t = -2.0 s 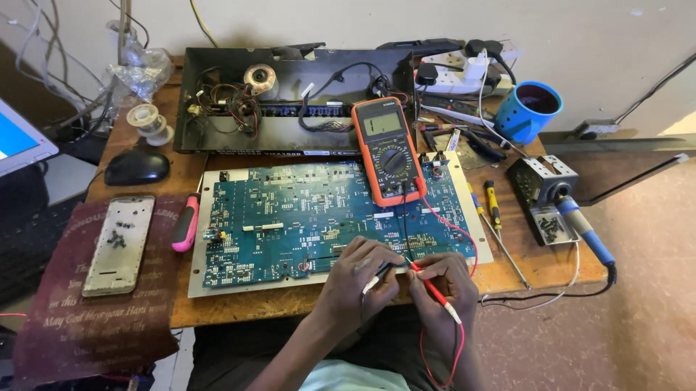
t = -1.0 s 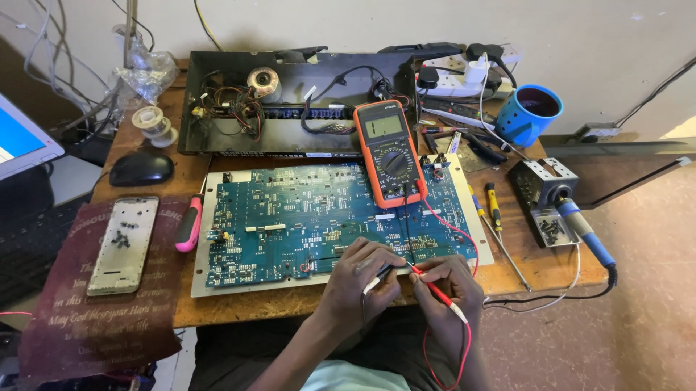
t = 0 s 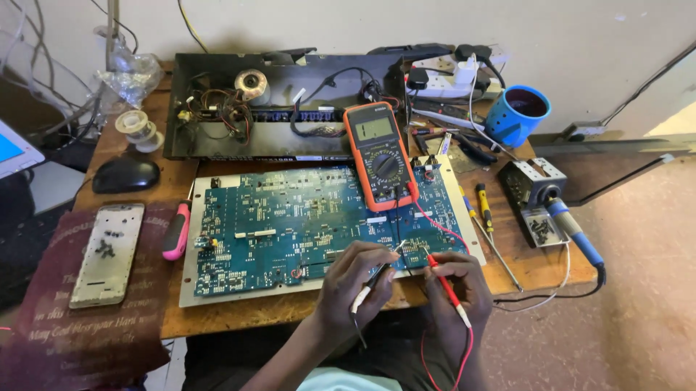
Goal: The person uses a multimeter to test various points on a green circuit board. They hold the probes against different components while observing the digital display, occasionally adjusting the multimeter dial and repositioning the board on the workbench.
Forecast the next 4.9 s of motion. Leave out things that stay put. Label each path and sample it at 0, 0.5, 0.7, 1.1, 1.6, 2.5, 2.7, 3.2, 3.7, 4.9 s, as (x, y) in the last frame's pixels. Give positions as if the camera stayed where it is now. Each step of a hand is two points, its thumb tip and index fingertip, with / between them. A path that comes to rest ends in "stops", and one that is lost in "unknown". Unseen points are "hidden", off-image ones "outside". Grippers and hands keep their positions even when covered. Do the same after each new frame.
orange digital multimeter: (381, 155) (381, 155) (381, 155) (374, 153) (383, 160) (481, 179) stops
red test probe: (447, 288) (406, 285) (375, 264) (386, 158) (400, 173) (500, 181) (500, 183) (519, 202) (501, 201) (496, 202)
black test probe: (371, 283) (312, 293) (292, 260) (331, 169) (346, 179) (457, 204) (459, 208) (481, 189) (476, 185) (477, 184)
left hand: (392, 272)/(395, 258) (312, 284)/(335, 268) (310, 260)/(305, 234) (360, 181)/(345, 154) (377, 200)/(360, 163) (462, 221)/(472, 185) (464, 223)/(473, 185) (474, 206)/(492, 166) (483, 189)/(485, 164) (478, 196)/(485, 167)
right hand: (427, 270)/(435, 272) (383, 276)/(386, 270) (365, 261)/(346, 238) (359, 184)/(383, 139) (375, 204)/(390, 153) (466, 197)/(489, 165) (466, 200)/(488, 168) (494, 199)/(510, 185) (484, 193)/(499, 196) (492, 198)/(495, 191)

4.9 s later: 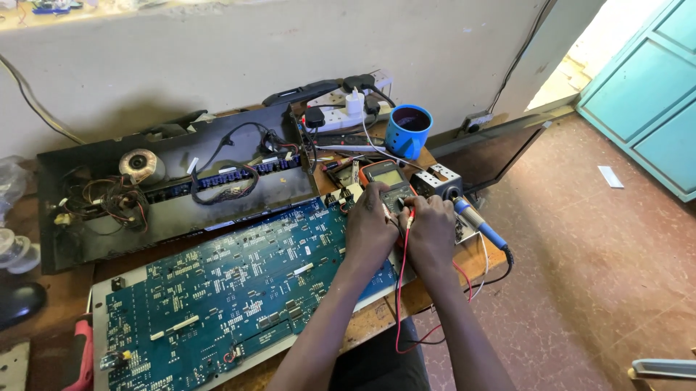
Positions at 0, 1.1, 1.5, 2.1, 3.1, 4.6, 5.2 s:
red test probe: (411, 216) (425, 167) (396, 182) stops
black test probe: (385, 209) (409, 166) hidden hidden hidden hidden hidden
green circuit board on metal panel: (250, 301) (250, 301) (251, 299) (255, 291) (258, 290) (234, 305) (244, 305)
pink and black screwdriver: (80, 354) (80, 354) (80, 354) (80, 354) (57, 357) (23, 324) (23, 324)
left hand: (389, 219)/(387, 191) (387, 256)/(385, 200) (362, 305)/(347, 252) (204, 322)/(155, 306) (73, 374)/(46, 360) (57, 363)/(42, 356) (83, 360)/(71, 348)
right hand: (407, 213)/(407, 205) (420, 180)/(408, 166) (392, 188)/(387, 177) (351, 248)/(366, 225) (336, 254)/(356, 224) (326, 261)/(351, 226) (327, 265)/(346, 233)

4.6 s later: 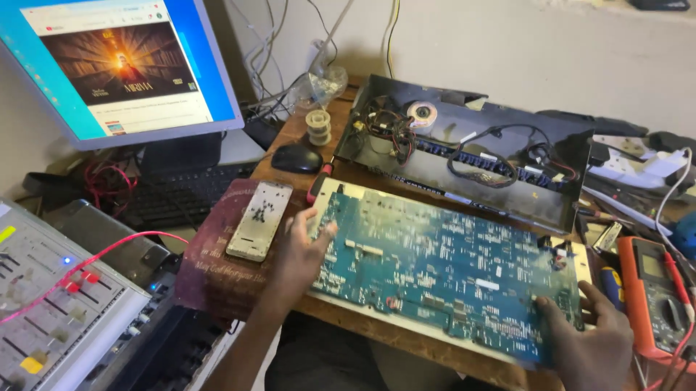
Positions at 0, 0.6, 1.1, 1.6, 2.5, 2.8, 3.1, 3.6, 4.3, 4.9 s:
red test probe: (676, 277) (676, 277) (676, 277) (676, 277) (676, 277) (676, 277) (676, 277) (676, 277) (673, 262) (695, 284)
pink and black screwdriver: (320, 184) (320, 184) (320, 184) (333, 169) (321, 184) stops
left hand: (334, 222)/(317, 209) (341, 231)/(328, 216) (353, 220)/(348, 201) (354, 188)/(351, 184) (436, 243)/(439, 235) (468, 252)/(468, 245) (498, 264)/(509, 254) (544, 316)/(563, 307) (547, 310)/(563, 306) (633, 317)/(648, 301)
right hand: (540, 299)/(586, 286) (543, 304)/(580, 289) (555, 315)/(537, 316) outside (492, 261)/(500, 247) (508, 260)/(518, 249) (535, 284)/(547, 268) (636, 312)/(648, 298) (665, 272)/(680, 271) (679, 279)/(679, 276)

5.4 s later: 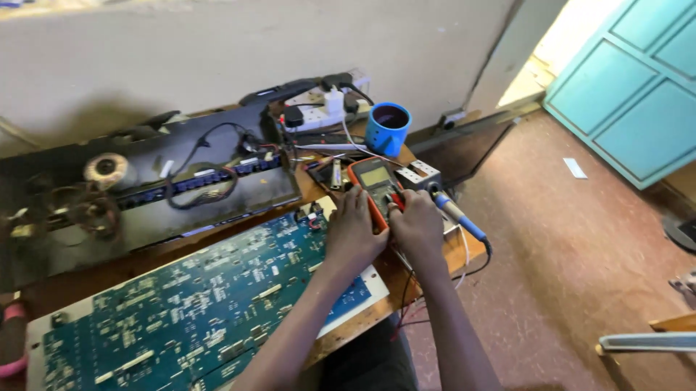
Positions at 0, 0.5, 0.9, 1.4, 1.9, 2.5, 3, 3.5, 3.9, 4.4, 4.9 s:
orange digital multimeter: (382, 193) (380, 193) (378, 193) (364, 193) (259, 258) (207, 289) (202, 284) (202, 284) (199, 288) (206, 285) (232, 280)
red test probe: (399, 200) (396, 194) (399, 194) (388, 198) (304, 280) (267, 309) (264, 302) (261, 298) (262, 299) (279, 283) (299, 269)
black test probe: hidden hidden hidden hidden (285, 268) (237, 299) (237, 293) (236, 290) (238, 291) (259, 279) (289, 269)
left hand: (387, 232)/(365, 195) (392, 245)/(371, 194) (365, 190)/(338, 158) (349, 161)/(330, 155) (227, 246)/(197, 220) (170, 297)/(146, 275) (167, 297)/(135, 275) (170, 302)/(132, 279) (168, 303)/(130, 283) (165, 287)/(136, 264) (190, 272)/(166, 248)
right hand: (393, 205)/(401, 199) (389, 204)/(395, 201) (391, 207)/(400, 199) (379, 203)/(385, 201) (281, 277)/(287, 264) (246, 308)/(248, 297) (245, 300)/(247, 287) (243, 297)/(251, 293) (242, 297)/(248, 294) (251, 290)/(256, 274) (269, 281)/(276, 276)

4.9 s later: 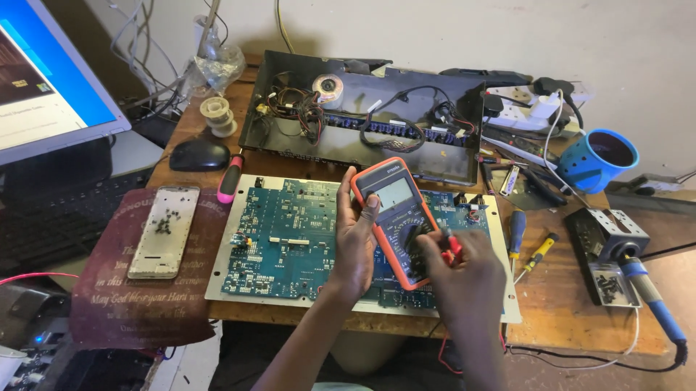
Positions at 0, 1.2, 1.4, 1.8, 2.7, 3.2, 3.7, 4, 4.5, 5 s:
orange digital multimeter: (400, 223) (401, 219) (402, 221) (401, 221) (448, 232) (445, 236) stops
red test probe: (452, 247) (443, 253) (448, 252) (449, 248) (481, 258) (492, 247) (333, 199) (328, 180) (322, 182) (312, 193)
black test probe: (445, 241) (430, 240) (437, 242) (438, 242) hidden hidden (309, 194) (277, 212) (243, 220) (238, 219)
left hand: (371, 197)/(353, 170) (379, 206)/(354, 173) (381, 212)/(355, 180) (382, 210)/(353, 180) (441, 224)/(409, 185) (417, 230)/(413, 198) (317, 200)/(323, 193) (261, 196)/(259, 188) (251, 207)/(260, 194) (241, 208)/(258, 197)
right hand: (422, 242)/(428, 241) (418, 240)/(427, 236) (424, 238)/(428, 243) (425, 235)/(426, 241) (441, 270)/(479, 239) (456, 244)/(490, 224) (322, 213)/(325, 200) (328, 190)/(330, 181) (323, 177)/(304, 170) (312, 191)/(293, 180)

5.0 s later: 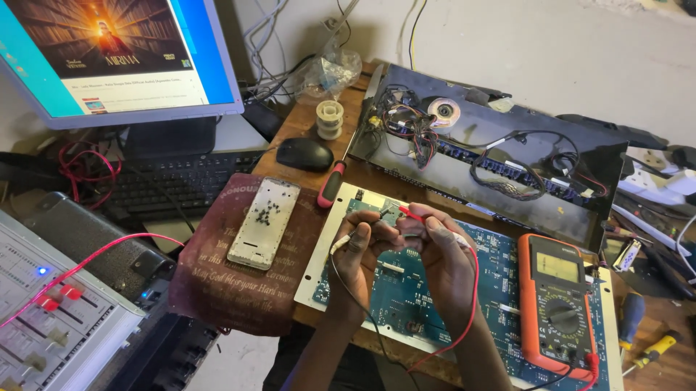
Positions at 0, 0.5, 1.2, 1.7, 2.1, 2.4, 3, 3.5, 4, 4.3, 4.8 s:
orange digital multimeter: (558, 305) (558, 305) (558, 305) (550, 297) (453, 250) (439, 246) (451, 253) stops
red test probe: (433, 225) (434, 225) (489, 246) (581, 269) (472, 223) (445, 215) (405, 173) (396, 182) stops
black test probe: (355, 234) (352, 233) (364, 232) (367, 234) (341, 230) (335, 221) (344, 198) stops
left hand: (363, 224)/(376, 215) (360, 224)/(372, 213) (370, 230)/(378, 222) (376, 231)/(383, 224) (354, 223)/(358, 216) (348, 213)/(355, 208) (360, 193)/(370, 194) (356, 196)/(362, 195) stops
right hand: (436, 224)/(414, 206) (438, 223)/(414, 205) (471, 241)/(456, 226) (517, 293)/(570, 253) (432, 265)/(458, 209) (413, 252)/(427, 203) (396, 174)/(389, 165) (392, 184)/(379, 178) stops

